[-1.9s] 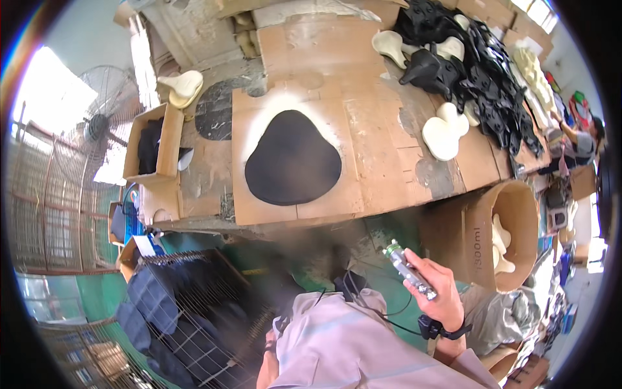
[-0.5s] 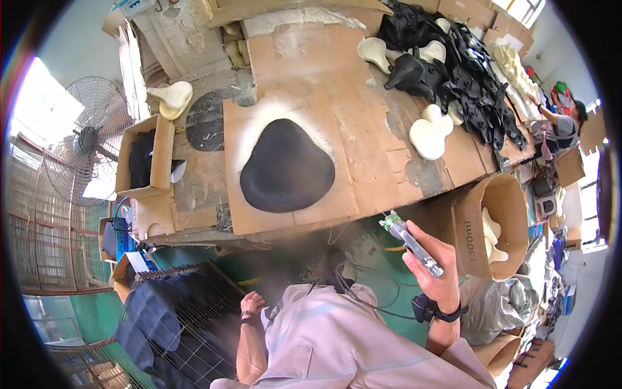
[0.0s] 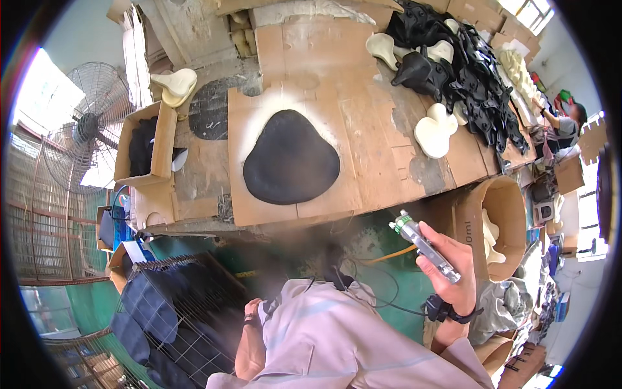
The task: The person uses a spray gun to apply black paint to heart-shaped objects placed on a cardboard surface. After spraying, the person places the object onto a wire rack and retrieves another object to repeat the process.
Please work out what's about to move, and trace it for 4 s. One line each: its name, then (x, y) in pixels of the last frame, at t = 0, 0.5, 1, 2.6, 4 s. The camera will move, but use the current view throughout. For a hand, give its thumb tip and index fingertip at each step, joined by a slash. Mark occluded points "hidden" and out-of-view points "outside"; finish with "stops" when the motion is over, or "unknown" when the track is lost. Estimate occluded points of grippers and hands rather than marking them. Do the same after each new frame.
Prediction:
silver spray gun: (424, 247) (402, 273) (411, 270) (392, 263) hidden
black heart-shaped saddle cover: (291, 161) (291, 161) (291, 161) (300, 158) outside
left hand: (261, 300)/(260, 298) (258, 287)/(256, 284) (261, 292)/(261, 290) (261, 173)/(259, 172) outside
right hand: (422, 260)/(424, 224) (417, 283)/(402, 250) (420, 284)/(408, 249) (396, 274)/(394, 248) (334, 229)/(336, 227)

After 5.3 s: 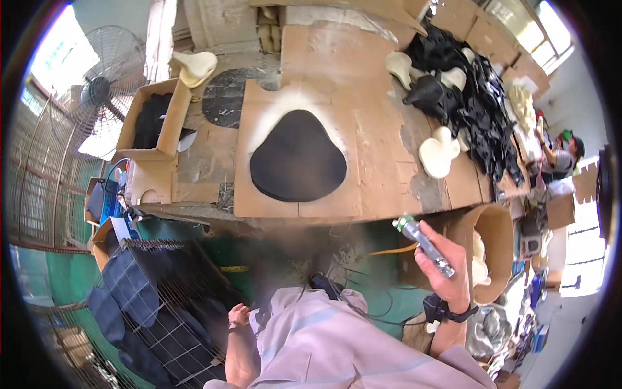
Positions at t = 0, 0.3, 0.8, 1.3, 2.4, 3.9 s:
silver spray gun: (423, 244) (414, 246) (409, 220) (408, 191) (388, 191) (373, 170)
left hand: (243, 307)/(242, 302) (244, 300)/(243, 298) (233, 261)/(232, 256) (320, 249)/(324, 241) (394, 262)/(389, 237) (377, 213)/(358, 173)
right hand: (419, 258)/(421, 225) (411, 263)/(415, 229) (402, 237)/(407, 203) (404, 202)/(410, 175) (387, 202)/(392, 178) (324, 103)/(322, 87)

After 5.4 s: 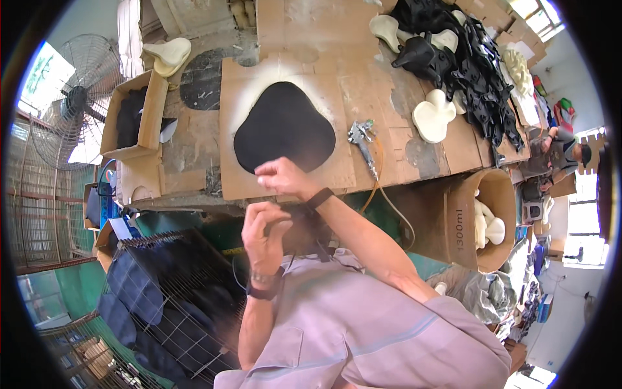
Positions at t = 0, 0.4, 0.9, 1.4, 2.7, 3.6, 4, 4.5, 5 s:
black strap-on device with cable: hidden hidden hidden (289, 250) (297, 35) (505, 97) (446, 141) (317, 223) (170, 190)
left hand: (292, 223)/(288, 215) (311, 203)/(298, 190) (295, 212)/(284, 201) (282, 231)/(277, 218) (242, 90)/(248, 85) (354, 232)/(357, 221) (364, 213)/(364, 202) (283, 160)/(317, 164) (169, 197)/(180, 180)
right hand: (256, 181)/(253, 179) (254, 156)/(251, 153) (256, 184)/(250, 178) (273, 231)/(262, 219) outside (499, 87)/(498, 85) (470, 87)/(470, 85) (342, 217)/(336, 210) (363, 230)/(360, 235)

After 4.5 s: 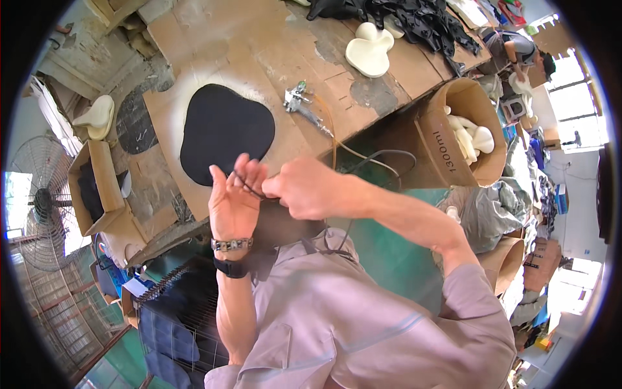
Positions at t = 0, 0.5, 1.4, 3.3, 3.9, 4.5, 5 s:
black strap-on device with cable: (267, 216) (136, 245) (134, 232) (216, 159) (94, 139) (182, 202) (279, 192)
left hand: (209, 171)/(243, 157) (139, 252)/(139, 233) (144, 242)/(144, 222) (207, 157)/(206, 151) (88, 128)/(83, 131) (175, 213)/(174, 211) (268, 205)/(282, 204)
right hand: (288, 199)/(280, 195) (333, 194)/(334, 200) (345, 201)/(353, 215) (292, 170)/(288, 155) (266, 207)/(262, 206) (298, 127)/(275, 149) (231, 324)/(227, 322)

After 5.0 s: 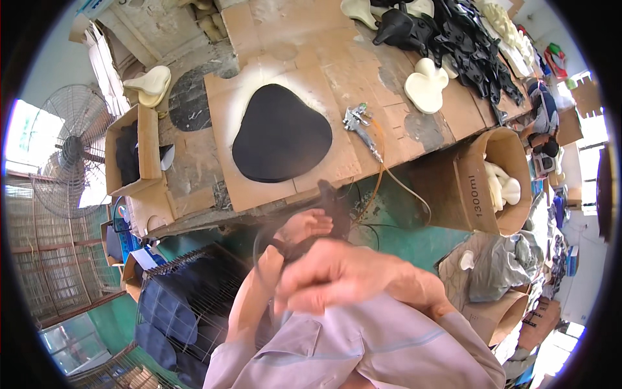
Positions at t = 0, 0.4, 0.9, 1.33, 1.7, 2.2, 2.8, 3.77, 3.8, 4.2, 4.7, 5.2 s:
black strap-on device with cable: (328, 202) (196, 143) (127, 158) (133, 165) (124, 156) (130, 146) (196, 127) (347, 169) (347, 170) (345, 176) (337, 181) (324, 195)
left hand: (315, 212)/(327, 214) (194, 144)/(216, 132) (135, 158)/(142, 142) (139, 170)/(143, 151) (131, 153)/(137, 136) (122, 158)/(146, 137) (184, 149)/(217, 130) (355, 184)/(357, 184) (355, 185)/(355, 185) (350, 191)/(338, 162) (340, 194)/(334, 182) (320, 211)/(315, 204)
right hand: (298, 308)/(286, 306) (357, 239)/(354, 240) (327, 199)/(326, 202) (340, 194)/(337, 195) (329, 218)/(322, 212) (331, 206)/(326, 204) (373, 225)/(372, 228) (373, 183)/(366, 164) (372, 184)/(365, 164) (366, 185)/(357, 165) (357, 198)/(342, 172) (328, 216)/(311, 184)

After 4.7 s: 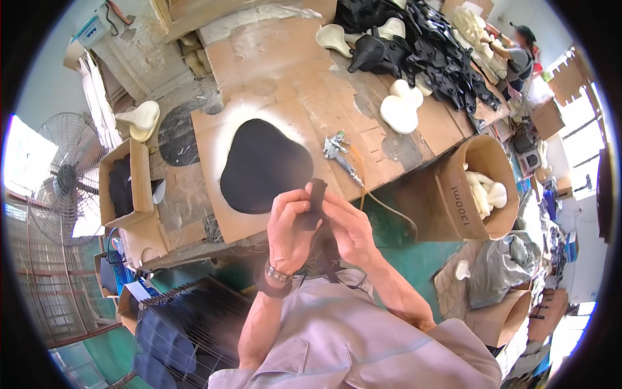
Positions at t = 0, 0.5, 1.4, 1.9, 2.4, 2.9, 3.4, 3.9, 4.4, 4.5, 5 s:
black strap-on device with cable: (312, 206) (301, 220) (303, 243) hidden hidden hidden hidden hidden hidden hidden hidden
left hand: (316, 218)/(310, 207) (300, 235)/(294, 229) (292, 258)/(292, 255) (305, 267)/(309, 259) (308, 255)/(303, 250) (311, 253)/(302, 246) (320, 245)/(327, 229) (332, 242)/(315, 215) (337, 227)/(328, 217) (335, 228)/(325, 214) (238, 269)/(231, 264)
right hand: (333, 221)/(314, 198) (307, 239)/(288, 211) (286, 244)/(280, 181) (254, 197)/(273, 147) (268, 210)/(260, 183) (270, 210)/(265, 191) (278, 214)/(277, 208) (315, 154)/(298, 153) (298, 168)/(296, 159) (301, 160)/(296, 156) (351, 183)/(349, 168)

